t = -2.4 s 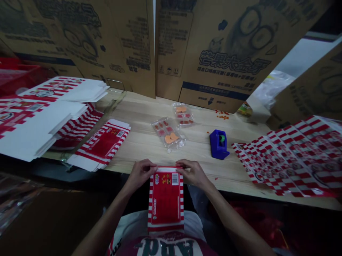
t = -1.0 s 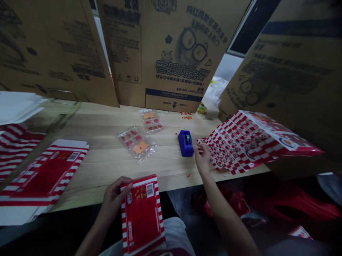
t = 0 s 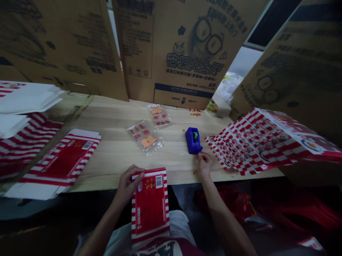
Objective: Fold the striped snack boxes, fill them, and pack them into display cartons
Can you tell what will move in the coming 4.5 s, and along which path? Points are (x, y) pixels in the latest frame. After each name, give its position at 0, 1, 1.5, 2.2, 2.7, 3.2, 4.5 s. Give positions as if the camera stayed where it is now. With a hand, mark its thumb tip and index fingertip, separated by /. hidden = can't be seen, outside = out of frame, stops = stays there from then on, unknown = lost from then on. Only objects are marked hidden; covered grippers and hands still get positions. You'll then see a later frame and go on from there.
red-and-white striped snack box: (150, 203) (154, 209) (114, 176) (121, 175) (122, 170) (126, 169) (140, 172)
clear packet of red and orange snacks: (145, 137) (145, 137) (143, 138) (144, 127) (171, 156) (164, 157) hidden
left hand: (144, 173)/(146, 173) (153, 181)/(155, 180) (83, 181)/(77, 177) (121, 194)/(127, 159) (128, 181)/(122, 156) (135, 182)/(131, 156) (148, 176)/(132, 154)
right hand: (200, 153)/(197, 156) (158, 185)/(161, 179) (145, 138)/(138, 137) (146, 117)/(144, 121) (167, 136)/(161, 135) (150, 156)/(145, 155) (159, 163)/(167, 164)

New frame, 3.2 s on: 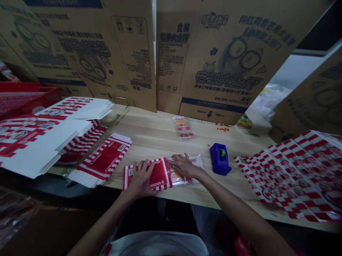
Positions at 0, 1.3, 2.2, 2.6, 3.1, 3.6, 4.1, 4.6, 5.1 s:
red-and-white striped snack box: (149, 176) (162, 181) (163, 220) (160, 223) (160, 222) (159, 223) (164, 217) (164, 208) (165, 206)
left hand: (155, 190)/(154, 163) (169, 188)/(156, 162) (158, 187)/(152, 190) (154, 192)/(156, 189) (153, 184)/(153, 186) (154, 189)/(154, 191) (161, 186)/(157, 181) (162, 186)/(158, 181) (162, 178)/(159, 173)
right hand: (172, 167)/(167, 165) (180, 177)/(188, 179) (177, 188)/(177, 193) (175, 188)/(171, 190) (170, 183)/(172, 186) (172, 188)/(171, 193) (221, 166)/(223, 164) (227, 162)/(227, 165) (224, 175)/(225, 178)

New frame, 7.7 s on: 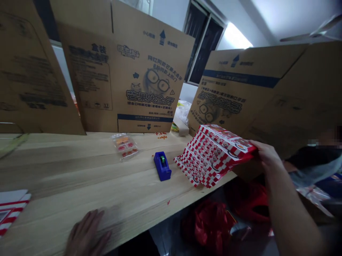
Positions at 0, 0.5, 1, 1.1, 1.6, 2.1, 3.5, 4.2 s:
red-and-white striped snack box: (229, 137) hidden hidden hidden (201, 131) stops
red-and-white striped snack box: (10, 210) outside outside outside (85, 227) (106, 222) outside outside
left hand: (99, 233)/(100, 215) outside outside outside (82, 239)/(65, 208) (84, 233)/(84, 234) (86, 221)/(87, 218) (87, 230)/(90, 232)

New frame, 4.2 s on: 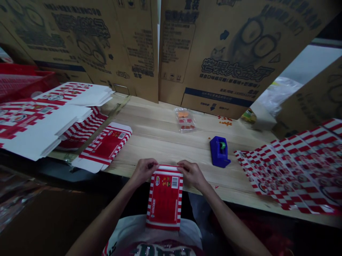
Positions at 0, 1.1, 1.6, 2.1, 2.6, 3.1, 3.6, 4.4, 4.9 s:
red-and-white striped snack box: (165, 198) (165, 199) (166, 198) (152, 188) (145, 195) (156, 170) (154, 166) (152, 162) (149, 158)
clear packet of red and orange snacks: (185, 119) (185, 119) (185, 119) (185, 119) (185, 119) (185, 119) (184, 122) (189, 133) (190, 147)
left hand: (159, 166)/(159, 168) (161, 170)/(159, 169) (161, 170)/(161, 167) (165, 159)/(164, 159) (169, 167)/(169, 169) (143, 149)/(143, 150) unknown
right hand: (178, 168)/(175, 167) (227, 156)/(228, 158) unknown

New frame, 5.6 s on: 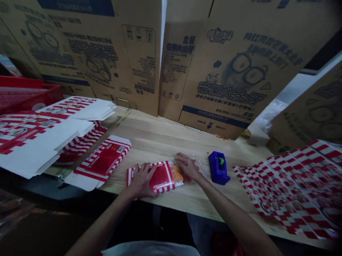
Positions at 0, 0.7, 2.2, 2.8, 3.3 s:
red-and-white striped snack box: (152, 178) (150, 177) (165, 226) (164, 228) (166, 229)
clear packet of red and orange snacks: (184, 172) (172, 171) hidden hidden hidden
left hand: (155, 194)/(156, 165) (157, 190)/(154, 164) (158, 194)/(157, 182) (158, 192)/(158, 195) (161, 196)/(162, 195)
right hand: (179, 162)/(176, 160) (174, 177)/(176, 171) (178, 194)/(177, 191) (176, 194)/(177, 195) (179, 197)/(178, 196)

